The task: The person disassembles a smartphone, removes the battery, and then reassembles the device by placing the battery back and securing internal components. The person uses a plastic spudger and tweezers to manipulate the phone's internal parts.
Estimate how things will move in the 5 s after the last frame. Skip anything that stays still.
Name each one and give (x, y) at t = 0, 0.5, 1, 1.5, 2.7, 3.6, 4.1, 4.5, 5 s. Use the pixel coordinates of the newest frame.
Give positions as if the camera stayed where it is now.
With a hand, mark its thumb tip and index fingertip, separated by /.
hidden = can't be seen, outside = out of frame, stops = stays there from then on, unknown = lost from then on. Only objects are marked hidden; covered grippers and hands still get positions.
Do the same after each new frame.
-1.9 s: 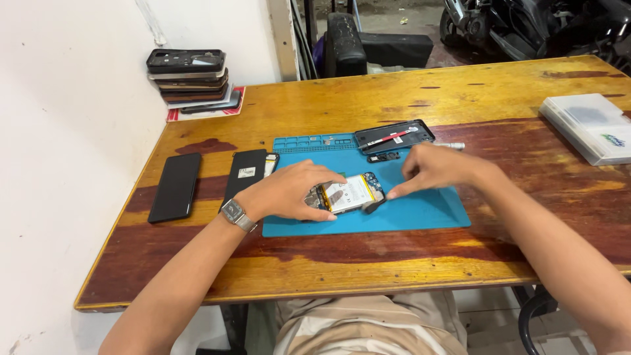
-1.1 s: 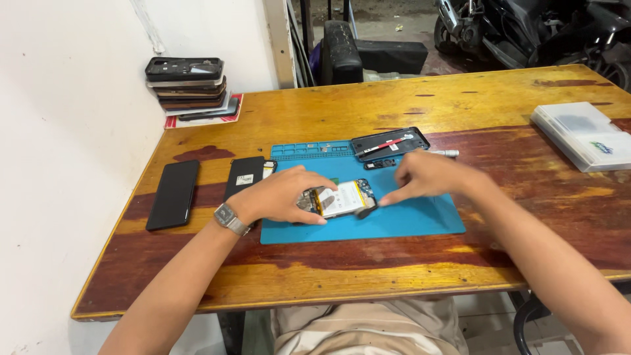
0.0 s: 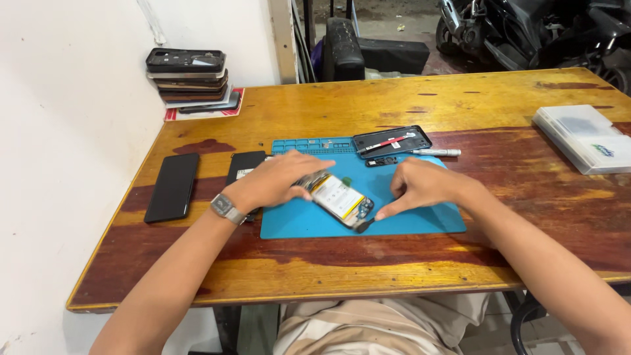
opened smartphone with exposed battery: (337, 197) (338, 186) (337, 191) (337, 189) (335, 188) (333, 191) (327, 214) (329, 211) (329, 199)
black-handled cleaning brush: (387, 211) (394, 198) (393, 202) (393, 203) (374, 207) (397, 204) (379, 214) (384, 200) (387, 191)
left hand: (311, 201)/(334, 161) (338, 211)/(327, 154) (334, 216)/(328, 161) (335, 214)/(328, 163) (332, 213)/(330, 162) (341, 225)/(332, 159) (350, 219)/(355, 165) (328, 244)/(344, 178) (308, 223)/(322, 177)
right hand: (381, 220)/(415, 205) (391, 206)/(424, 189) (389, 210)/(420, 194) (388, 210)/(418, 193) (370, 218)/(407, 202) (388, 213)/(417, 197) (367, 226)/(400, 208) (370, 214)/(406, 198) (375, 202)/(412, 190)

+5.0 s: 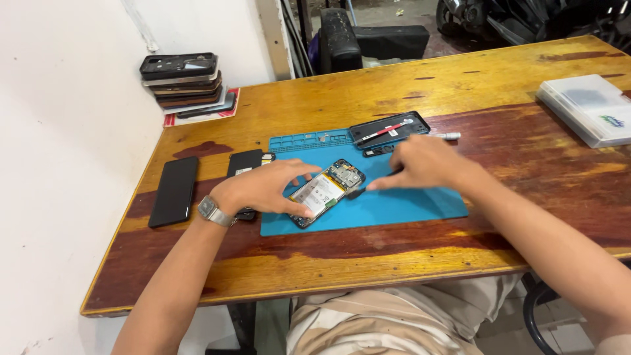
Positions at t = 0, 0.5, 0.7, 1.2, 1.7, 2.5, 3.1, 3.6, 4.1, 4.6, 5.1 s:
opened smartphone with exposed battery: (326, 193) (325, 192) (323, 192) (323, 192) (329, 192) (314, 188) (322, 169) (320, 168) (316, 167) (310, 164) (311, 161)
black-handled cleaning brush: (382, 180) (380, 175) (350, 202) (344, 207) (371, 189) stops
tiny thin metal pick: hidden hidden hidden (430, 178) (430, 178) (392, 182) (359, 185) (354, 175) (344, 180) (335, 199) (341, 186)
left hand: (307, 219)/(319, 171) (307, 218)/(318, 177) (307, 219)/(318, 177) (304, 219)/(316, 177) (334, 218)/(311, 153) (317, 213)/(301, 167) (333, 163)/(332, 162) (334, 165)/(327, 156) (327, 159)/(322, 159) (318, 151)/(317, 158) (315, 148)/(319, 150)
right hand: (373, 193)/(411, 178) (374, 185)/(401, 171) (346, 213)/(373, 196) (341, 218)/(368, 204) (401, 150)/(407, 146) (428, 186)/(428, 176) (364, 190)/(365, 185) (363, 176)/(357, 173) (354, 181)/(344, 178) (343, 200)/(343, 196) (346, 188)/(348, 187)

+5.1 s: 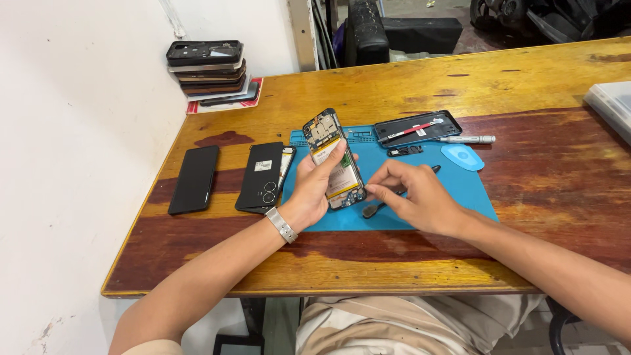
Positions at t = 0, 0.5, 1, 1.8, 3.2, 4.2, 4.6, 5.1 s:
tiny thin metal pick: (365, 187) (372, 177) (373, 176) (369, 178) (361, 189) stops
left hand: (340, 146)/(343, 148) (351, 159)/(334, 149) (351, 160)/(338, 149) (359, 169)/(346, 152) (350, 158)/(336, 147) (353, 163)/(340, 149) (351, 163)/(338, 149) (359, 170)/(350, 152)
right hand: (371, 190)/(372, 188) (376, 176)/(378, 179) (376, 174)/(379, 177) (371, 180)/(373, 181) (367, 193)/(367, 193) stops

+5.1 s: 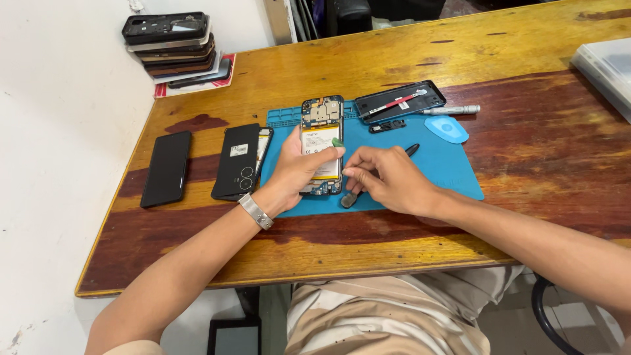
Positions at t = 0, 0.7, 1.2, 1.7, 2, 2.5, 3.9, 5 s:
opened smartphone with exposed battery: (321, 145) (329, 151) (335, 157) (335, 157) (328, 147) (318, 145) (312, 140) (303, 132)
tiny thin metal pick: (343, 172) (356, 145) (373, 117) (373, 119) (354, 148) (342, 173) (348, 156) (351, 152)
left hand: (340, 150)/(331, 130) (342, 151)/(339, 134) (353, 160)/(346, 137) (354, 161)/(348, 136) (339, 142)/(335, 127) (331, 138)/(326, 129) (319, 133)/(316, 126) (310, 130)/(312, 121)
right hand: (346, 172)/(349, 176) (361, 147)/(370, 142) (380, 122)/(381, 116) (382, 123)/(385, 122) (362, 151)/(360, 146) (350, 175)/(347, 168) (354, 156)/(355, 154) (357, 156)/(362, 157)

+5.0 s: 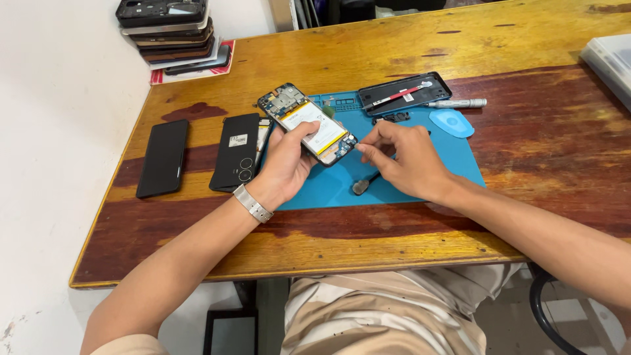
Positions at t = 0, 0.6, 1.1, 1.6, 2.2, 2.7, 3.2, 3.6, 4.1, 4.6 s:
opened smartphone with exposed battery: (307, 123) (303, 123) (305, 125) (301, 127) (304, 128) (323, 138) (328, 138) (340, 140) (351, 138) (353, 140)
tiny thin metal pick: (356, 146) (345, 161) (343, 165) (347, 157) (347, 149) (346, 155) (345, 162) (348, 156) (346, 160) hidden
left hand: (314, 122)/(316, 112) (315, 123)/(312, 112) (317, 124)/(317, 115) (319, 125)/(311, 110) (323, 131)/(314, 112) (261, 119)/(336, 116) (284, 112)/(334, 119) (318, 138)/(333, 120) (331, 126)/(348, 114) (322, 115)/(350, 114)
right hand: (362, 150)/(367, 151) (352, 165)/(350, 157) (352, 171)/(351, 161) (358, 160)/(353, 154) (359, 155)/(349, 145) (357, 160)/(349, 151) (359, 170)/(349, 159) (364, 161)/(354, 151) (362, 168)/(353, 159) (363, 168)/(363, 161)

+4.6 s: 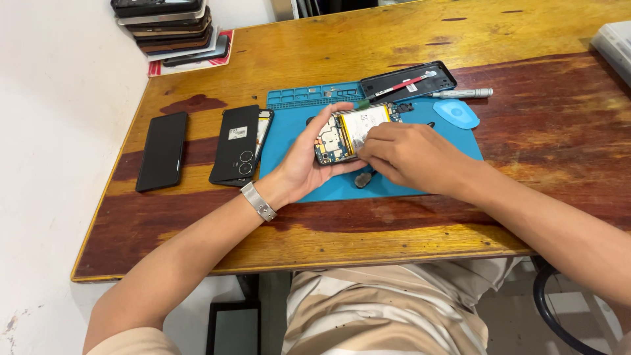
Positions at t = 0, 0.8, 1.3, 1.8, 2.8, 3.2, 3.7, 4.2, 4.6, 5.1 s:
opened smartphone with exposed battery: (357, 133) (355, 133) (361, 133) (367, 133) (337, 129) (335, 129) (328, 127) (327, 134) (332, 127) (337, 136)
left hand: (325, 108)/(354, 106) (317, 105)/(352, 108) (308, 110)/(354, 110) (317, 111)/(358, 110) (282, 89)/(338, 94) (279, 91)/(336, 92) (273, 87)/(329, 91) (275, 92)/(332, 96) (318, 114)/(321, 102) (325, 163)/(304, 122)
right hand: (368, 162)/(367, 155) (360, 165)/(348, 155) (356, 168)/(347, 160) (353, 164)/(349, 156) (443, 218)/(452, 229) (442, 201)/(442, 208) (430, 209)/(426, 208) (385, 166)/(377, 155) (369, 137)/(358, 132) (384, 150)/(377, 144)

